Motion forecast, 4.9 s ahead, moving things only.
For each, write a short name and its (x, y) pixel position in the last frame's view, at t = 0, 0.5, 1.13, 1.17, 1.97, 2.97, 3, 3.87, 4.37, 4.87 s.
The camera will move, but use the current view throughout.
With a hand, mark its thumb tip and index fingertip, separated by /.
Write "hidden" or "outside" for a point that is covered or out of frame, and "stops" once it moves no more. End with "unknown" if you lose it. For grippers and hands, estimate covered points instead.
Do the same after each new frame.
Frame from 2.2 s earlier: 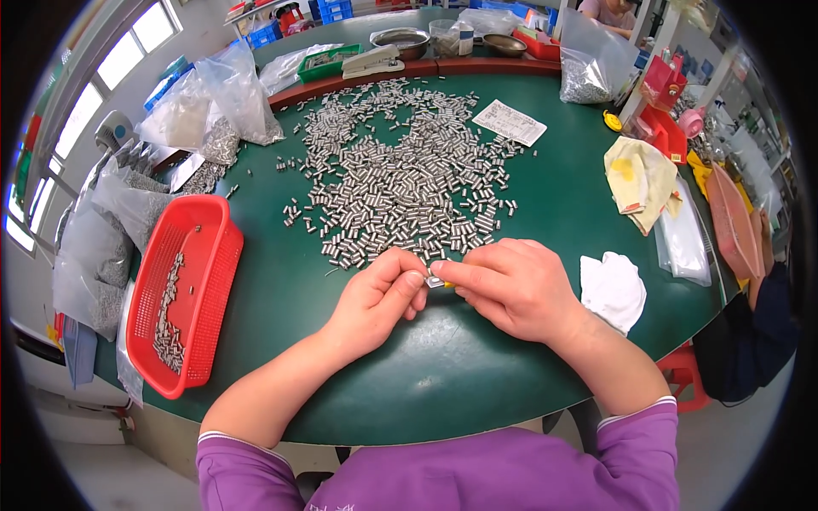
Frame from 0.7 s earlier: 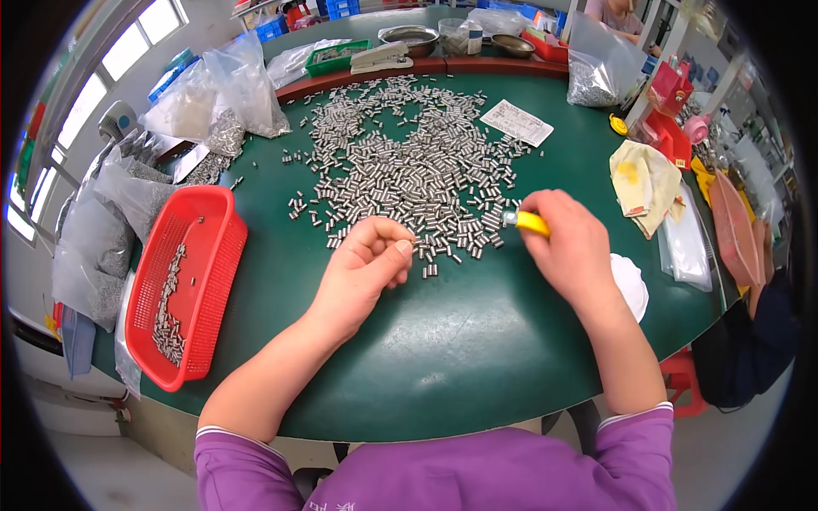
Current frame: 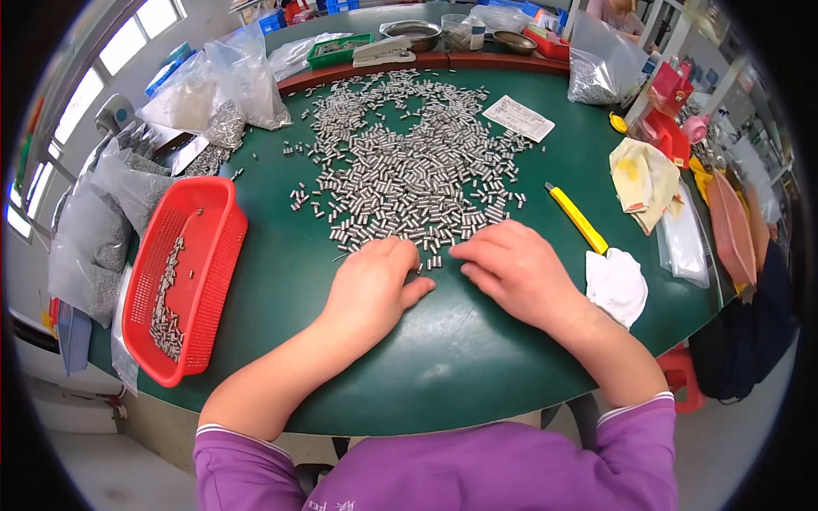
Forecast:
row of small metal tubes: (433, 263) (433, 269) (437, 274) (438, 273) (439, 283) (443, 298) (442, 299) hidden hidden (443, 276)
left hand: (421, 286)/(407, 270) (424, 278)/(430, 224) (429, 285)/(435, 230) (429, 285)/(434, 231) (433, 292)/(440, 241) (424, 307)/(436, 252) (424, 308)/(435, 251) (428, 305)/(431, 282) (436, 290)/(439, 271) (435, 286)/(436, 275)
right hand: (470, 270)/(461, 253) (451, 276)/(447, 264) (457, 280)/(454, 269) (457, 279)/(454, 269) (454, 291)/(455, 275) (452, 312)/(452, 292) (451, 312)/(451, 292) (448, 298)/(445, 286) (449, 289)/(443, 273) (451, 283)/(442, 259)

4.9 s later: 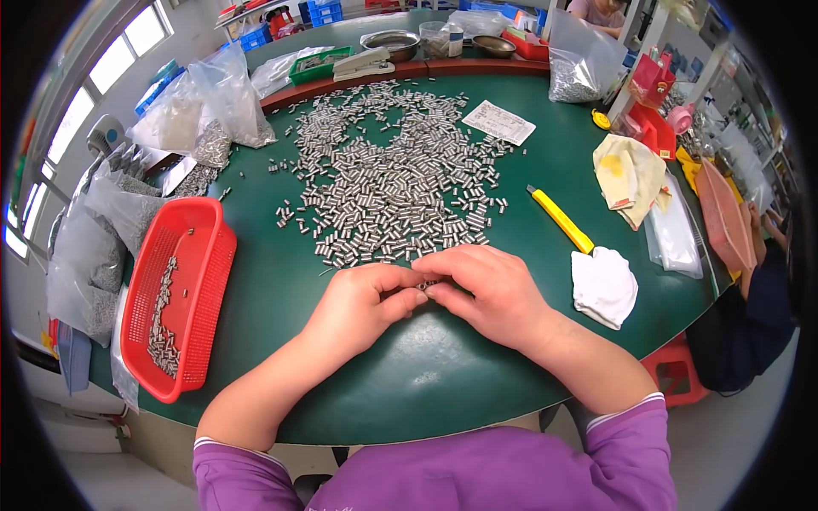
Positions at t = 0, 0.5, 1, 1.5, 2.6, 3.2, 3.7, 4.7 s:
left hand: (419, 295)/(420, 284) (417, 298)/(419, 292) (419, 292)/(421, 283) (419, 287)/(421, 281) (411, 287)/(411, 277) (407, 295)/(401, 289) (408, 300)/(400, 296) (403, 291)/(400, 284)
right hand: (434, 292)/(423, 268) (429, 299)/(417, 284) (431, 289)/(423, 277) (434, 283)/(429, 270) (428, 284)/(418, 263) (425, 299)/(419, 286) (439, 309)/(437, 302) (440, 292)/(439, 281)

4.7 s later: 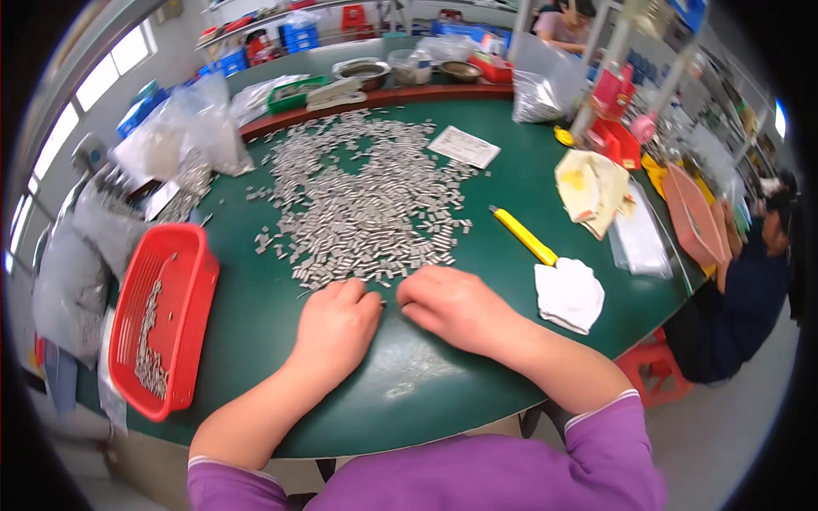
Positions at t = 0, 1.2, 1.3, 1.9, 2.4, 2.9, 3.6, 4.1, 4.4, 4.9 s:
yellow utility knife: (525, 236) (525, 235) (515, 219) (434, 312) (438, 319) (438, 322) (453, 301) (456, 297) (454, 295) (428, 318)
small metal tube: hidden hidden hidden (382, 303) (386, 310) (390, 313) (395, 318) (396, 316) stops
left hand: (374, 312)/(371, 306) (375, 311)/(371, 311) (375, 312)/(372, 307) (378, 310)/(375, 301) (390, 319)/(375, 295) (392, 321)/(380, 303) (389, 323)/(383, 315) (389, 321)/(389, 310) (390, 316)/(381, 299) (390, 315)/(386, 301)
right hand: (408, 312)/(407, 301) (510, 217)/(517, 196) (508, 224)/(516, 208) (431, 318)/(418, 297) (425, 324)/(412, 306) (423, 326)/(411, 311) (427, 328)/(411, 311) (430, 323)/(416, 305) (428, 315)/(416, 297) (424, 322)/(415, 308)

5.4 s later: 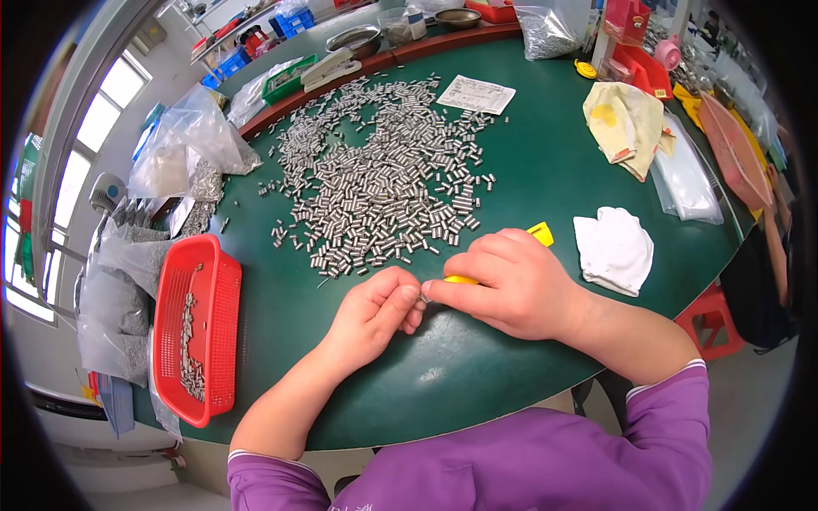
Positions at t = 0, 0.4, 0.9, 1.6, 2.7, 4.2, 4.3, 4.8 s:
yellow utility knife: (483, 266) (478, 260) (479, 310) (479, 263) (455, 290) (556, 188) (548, 184) (548, 184)
small metal tube: (421, 296) (405, 290) (403, 289) (408, 273) (420, 290) hidden hidden hidden
left hand: (411, 284)/(419, 297) (397, 266)/(403, 307) (395, 264)/(402, 306) (406, 277)/(401, 267) (417, 295)/(412, 285) (414, 270)/(415, 265) (416, 268)/(416, 265) (424, 274)/(418, 265)
right hand: (462, 300)/(438, 290) (463, 286)/(439, 263) (452, 308)/(416, 276) (465, 273)/(461, 244) (454, 297)/(439, 281) (499, 208)/(493, 201) (497, 218)/(490, 211) (495, 229)/(488, 221)

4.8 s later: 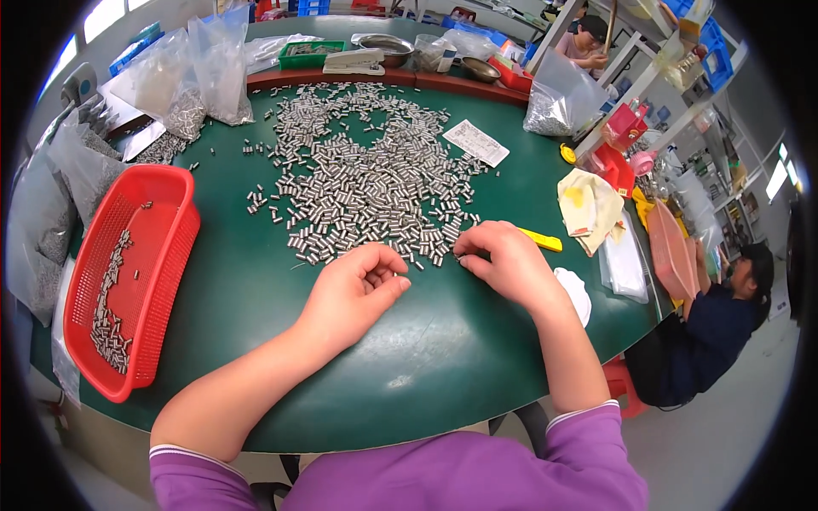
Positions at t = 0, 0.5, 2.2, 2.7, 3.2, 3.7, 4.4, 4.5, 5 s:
yellow utility knife: (533, 238) (533, 238) (533, 238) (533, 238) (522, 222) (443, 276) (469, 268) stops
small metal tube: hidden hidden (414, 288) (413, 301) (397, 266) (397, 271) (399, 276) stops
left hand: (404, 284)/(400, 274) (390, 312)/(394, 296) (390, 298)/(396, 262) (408, 301)/(415, 272) (389, 268)/(392, 258) (389, 275)/(390, 263) (391, 277)/(393, 270) stops
right hand: (469, 262)/(465, 254) (436, 306)/(426, 304) (425, 298)/(423, 286) (437, 286)/(433, 277) (512, 229)/(515, 216) (433, 288)/(423, 266) (435, 289)/(421, 274) stops

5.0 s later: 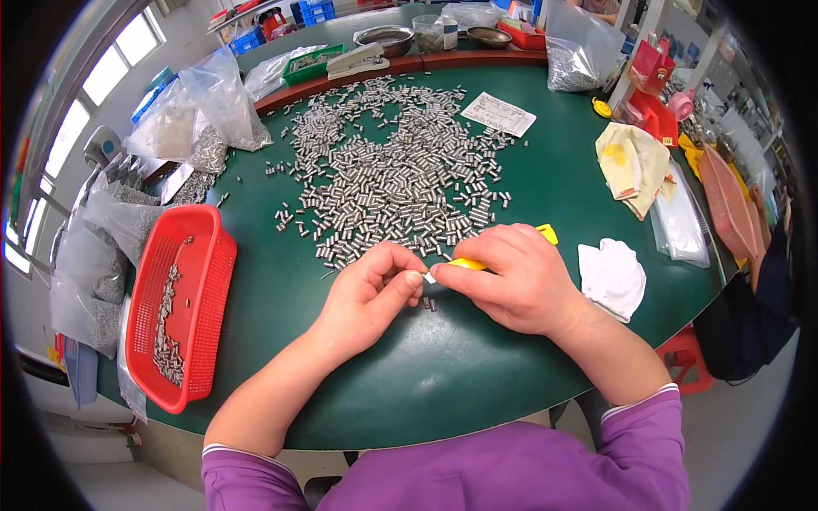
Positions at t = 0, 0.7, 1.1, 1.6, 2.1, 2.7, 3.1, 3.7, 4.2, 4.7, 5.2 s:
yellow utility knife: (486, 258) (483, 262) (480, 267) (482, 267) (483, 258) (483, 262) (481, 256) (491, 279) (541, 218) (555, 226) (555, 226)
small metal tube: (423, 276) (422, 279) (422, 286) (421, 283) (421, 270) (422, 276) (411, 279) (415, 288) (417, 298) (419, 305) hidden
left hand: (416, 274)/(420, 272) (416, 272)/(416, 278) (415, 272)/(415, 285) (411, 265)/(415, 270) (413, 271)/(413, 259) (413, 270)/(413, 272) (406, 253)/(405, 300) (406, 259)/(408, 305) (405, 311)/(410, 301) (416, 316)/(428, 264) (416, 315)/(421, 260)
right hand: (464, 284)/(441, 271) (462, 289)/(437, 275) (461, 296)/(438, 285) (463, 295)/(440, 284) (460, 281)/(441, 266) (461, 289)/(438, 275) (464, 277)/(447, 242) (474, 268)/(471, 257) (537, 225)/(541, 204) (443, 319)/(442, 299) (439, 318)/(443, 304)

